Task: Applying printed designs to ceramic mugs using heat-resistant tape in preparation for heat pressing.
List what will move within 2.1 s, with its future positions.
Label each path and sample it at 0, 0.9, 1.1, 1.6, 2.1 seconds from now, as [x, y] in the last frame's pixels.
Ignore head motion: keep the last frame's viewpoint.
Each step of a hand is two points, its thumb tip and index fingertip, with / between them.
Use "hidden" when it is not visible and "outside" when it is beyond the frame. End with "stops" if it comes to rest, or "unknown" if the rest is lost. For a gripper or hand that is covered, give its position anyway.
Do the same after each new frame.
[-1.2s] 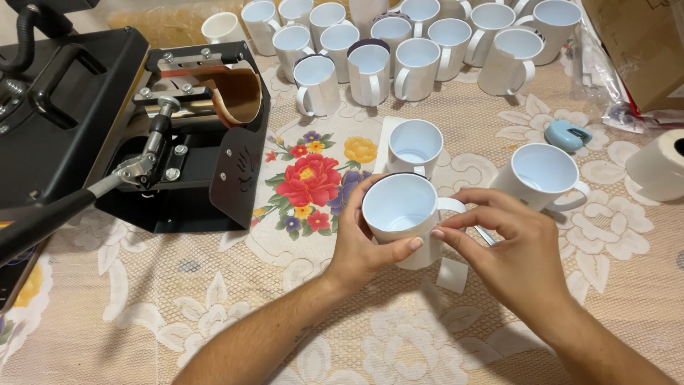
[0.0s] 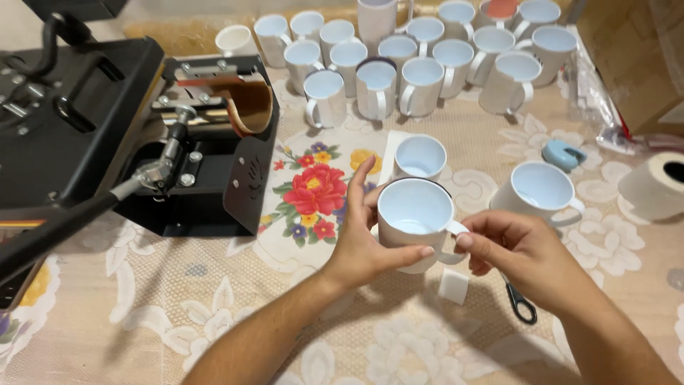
white ceramic mug with pale blue interior: [415, 218] [478, 93] stops
black-handled scissors: [516, 296] [516, 296] [516, 296] [517, 271] [520, 272]
left hand: [426, 249]/[370, 157] [323, 110]/[318, 74] [339, 117]/[336, 89] [457, 296]/[441, 267] [455, 301]/[456, 263]
right hand: [461, 239]/[451, 235] [468, 105]/[470, 113] [473, 101]/[494, 94] [536, 299]/[532, 281] [535, 305]/[531, 261]

